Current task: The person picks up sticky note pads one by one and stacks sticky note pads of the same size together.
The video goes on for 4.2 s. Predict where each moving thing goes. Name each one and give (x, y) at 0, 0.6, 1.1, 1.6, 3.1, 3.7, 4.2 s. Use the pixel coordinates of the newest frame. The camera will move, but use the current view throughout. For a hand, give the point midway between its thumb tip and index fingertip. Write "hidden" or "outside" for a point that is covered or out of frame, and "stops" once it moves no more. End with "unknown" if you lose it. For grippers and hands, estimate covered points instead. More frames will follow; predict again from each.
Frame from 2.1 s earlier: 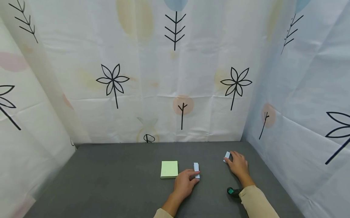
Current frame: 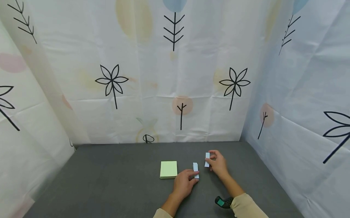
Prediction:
narrow light blue sticky note pad: (207, 160) (198, 159) (196, 162) (196, 162) (196, 168) stops
right hand: (207, 156) (199, 154) (196, 158) (196, 159) (195, 164) (195, 165) (199, 163)

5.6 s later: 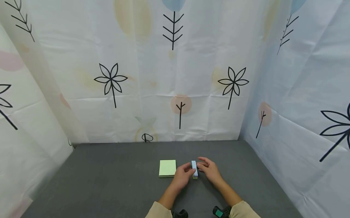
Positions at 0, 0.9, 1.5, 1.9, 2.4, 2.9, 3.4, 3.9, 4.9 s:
left hand: (193, 168) (195, 168) (195, 169) (194, 169) (194, 170) (194, 169) (194, 168) (194, 169) (170, 168)
right hand: (197, 162) (197, 161) (197, 162) (197, 162) (198, 162) (198, 163) (198, 163) (200, 163) (219, 167)

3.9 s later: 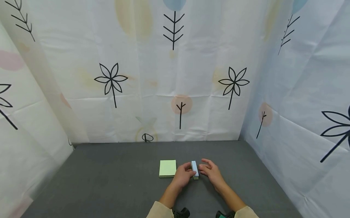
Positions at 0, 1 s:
left hand: (194, 169) (170, 168)
right hand: (201, 164) (219, 167)

